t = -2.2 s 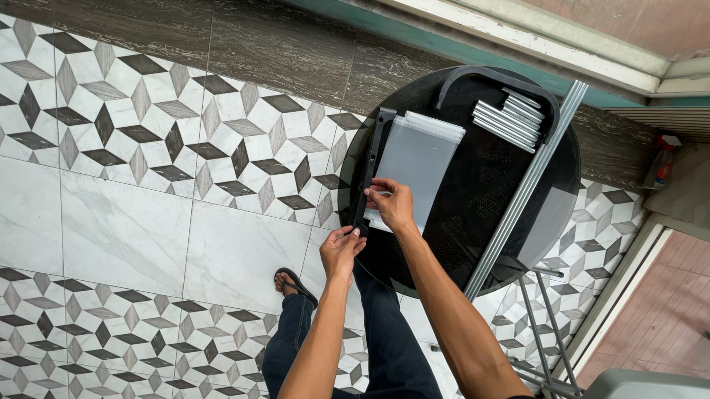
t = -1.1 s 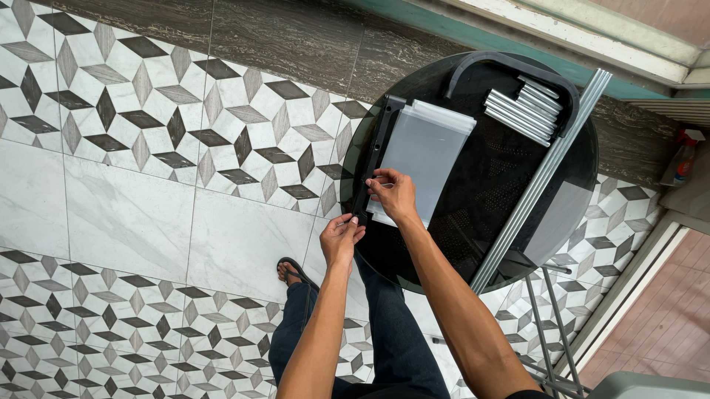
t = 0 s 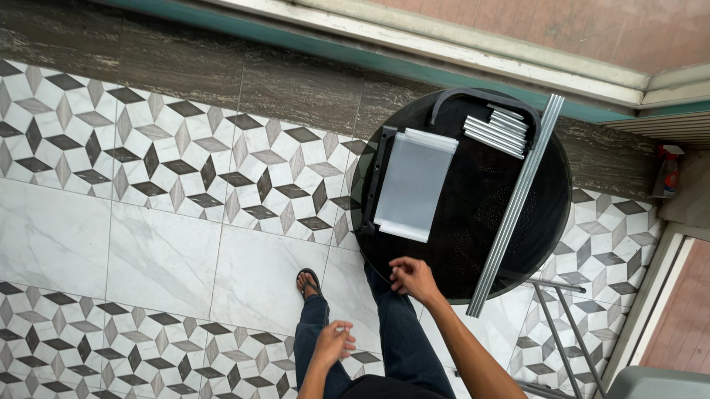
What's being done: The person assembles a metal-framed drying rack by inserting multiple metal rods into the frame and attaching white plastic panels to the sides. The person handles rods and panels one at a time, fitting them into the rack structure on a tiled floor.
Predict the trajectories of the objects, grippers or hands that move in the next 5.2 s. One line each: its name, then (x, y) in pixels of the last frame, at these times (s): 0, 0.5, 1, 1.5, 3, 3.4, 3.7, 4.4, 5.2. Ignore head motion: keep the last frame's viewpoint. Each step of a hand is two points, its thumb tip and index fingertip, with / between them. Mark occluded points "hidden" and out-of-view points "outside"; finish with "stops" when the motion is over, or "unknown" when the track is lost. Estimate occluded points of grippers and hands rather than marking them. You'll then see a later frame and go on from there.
left hand: (348, 326)/(353, 326) (349, 352)/(359, 349) outside outside outside outside outside outside outside
right hand: (396, 269)/(390, 265) (396, 380)/(388, 373) outside outside outside outside outside outside outside

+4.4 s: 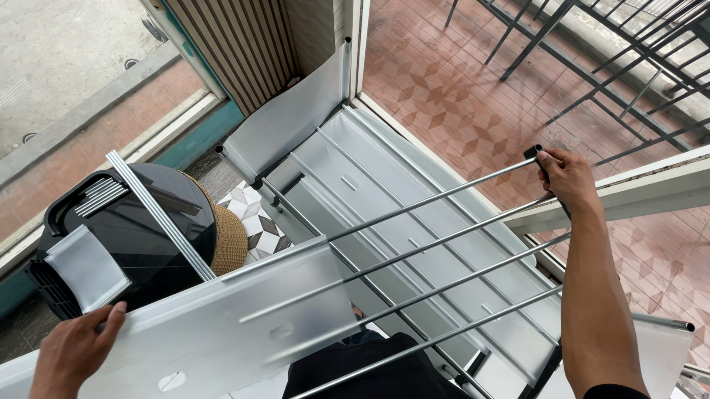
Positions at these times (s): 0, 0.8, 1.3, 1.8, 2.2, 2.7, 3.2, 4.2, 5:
long translucent plastic panel with holes: (172, 349) (40, 359) (74, 373) (139, 365) (130, 382) (109, 365) (100, 333) (36, 302) (118, 313)
black side bar with attached metal rods: (427, 253) (451, 267) (447, 236) (442, 204) (442, 204) (442, 204) (442, 204) hidden hidden
long metal rod: (433, 341) (438, 361) (423, 346) (407, 328) (407, 328) hidden hidden hidden hidden
left hand: (121, 310)/(112, 320) outside outside outside outside (123, 391)/(139, 377) (118, 365)/(134, 356) (95, 322)/(107, 317) (123, 319)/(128, 311)
right hand: (540, 154)/(535, 155) (564, 190)/(562, 190) unknown

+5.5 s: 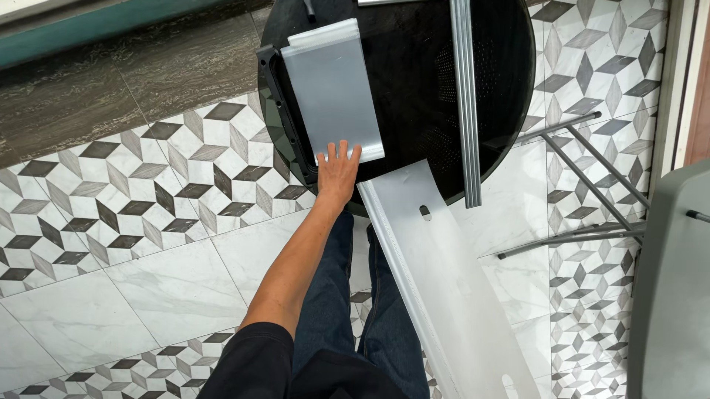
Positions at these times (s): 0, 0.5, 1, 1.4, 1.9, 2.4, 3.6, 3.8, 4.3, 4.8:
long translucent plastic panel with holes: (460, 307) (435, 268) (383, 204) (361, 167) (362, 164) (362, 156) (362, 156) (362, 156) hidden hidden
left hand: (342, 175)/(355, 148) (342, 164)/(353, 147) (340, 167)/(356, 148) (341, 168)/(356, 149) (340, 170)/(354, 150) (353, 202)/(351, 173) outside outside outside outside

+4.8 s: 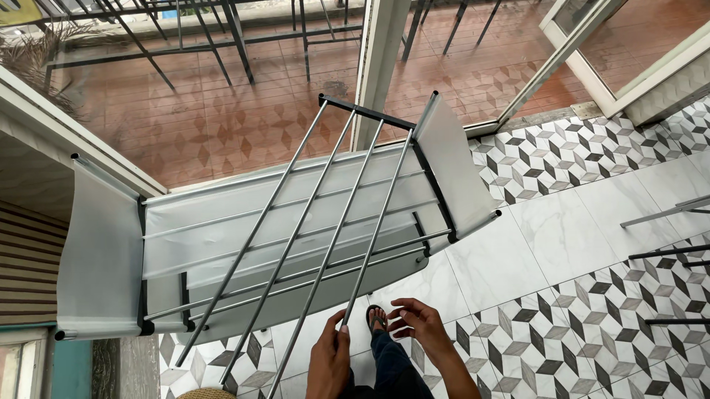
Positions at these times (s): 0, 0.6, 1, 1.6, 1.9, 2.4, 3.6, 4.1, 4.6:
black side bar with attached metal rods: (316, 222) (270, 264) (257, 269) (261, 275) (260, 281) (278, 275) (278, 283) stops
long metal rod: (374, 238) (334, 286) (325, 294) (331, 298) (334, 297) (346, 305) (354, 308) (352, 307) (358, 309)
left hand: (345, 328)/(344, 312) (304, 384)/(304, 364) (323, 369)/(316, 353) (347, 316)/(336, 311) (337, 325)/(328, 320) (337, 326)/(330, 316) (340, 327)/(348, 334) (345, 323)/(338, 323) (343, 326)/(352, 341)
right hand: (402, 312)/(392, 305) (422, 269)/(409, 265) (429, 252)/(417, 252) (417, 200)/(408, 188) (399, 156)/(394, 153) (392, 151)/(404, 174) (393, 157)/(405, 179) stops

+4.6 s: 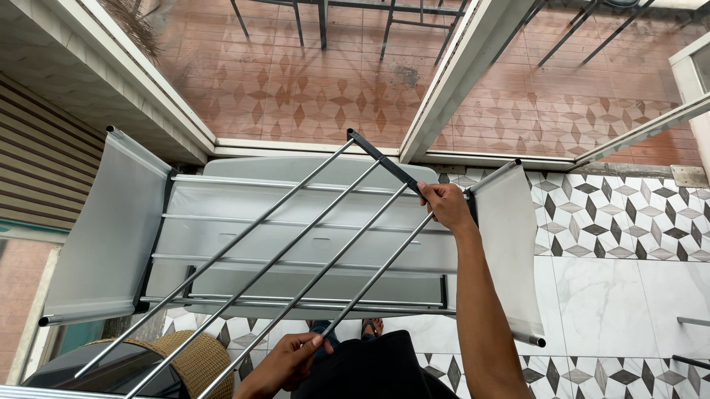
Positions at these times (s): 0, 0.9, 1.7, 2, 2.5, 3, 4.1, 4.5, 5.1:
long metal rod: (351, 305) (353, 305) (355, 304) (353, 302) (360, 303) (358, 300) (316, 329) outside outside
left hand: (317, 338)/(323, 354) (324, 335)/(330, 348) (323, 333)/(328, 355) (336, 328)/(330, 334) (330, 327)/(334, 354) (336, 339)/(329, 341) outside outside outside
right hand: (419, 180)/(425, 206) (418, 182)/(425, 209) (418, 179)/(425, 207) (420, 178)/(425, 205) (418, 182)/(426, 209) (417, 181)/(424, 208) (375, 246)/(369, 247) outside outside

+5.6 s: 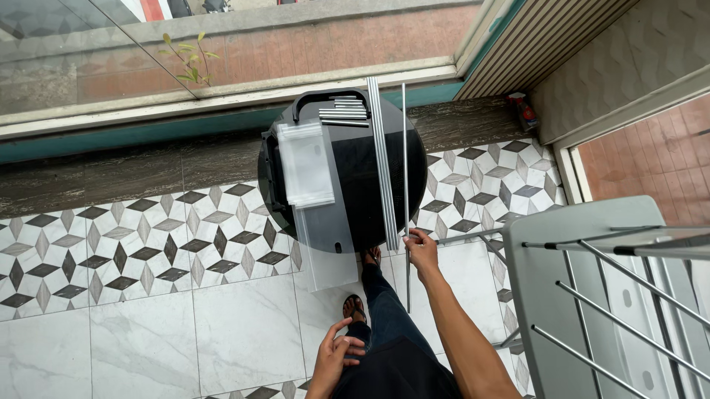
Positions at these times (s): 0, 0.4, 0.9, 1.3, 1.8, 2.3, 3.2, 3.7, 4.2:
long metal rod: (406, 194) (403, 146) (399, 131) (396, 127) (394, 127) (394, 130) (401, 136) stops
left hand: (348, 335)/(350, 318) (353, 278)/(356, 268) (356, 254)/(359, 247) (352, 263)/(355, 257) (352, 266)/(356, 260) (353, 266)/(358, 260) (348, 266)/(354, 258) (369, 253)/(382, 250) (522, 335)/(536, 338)
right hand: (405, 238)/(407, 231) (407, 212)/(409, 206) (403, 213)/(405, 207) (401, 212)/(405, 204) (403, 214)/(403, 205) (403, 217)/(401, 209) (403, 234)/(404, 226) (397, 281)/(395, 274) (508, 369)/(504, 358)

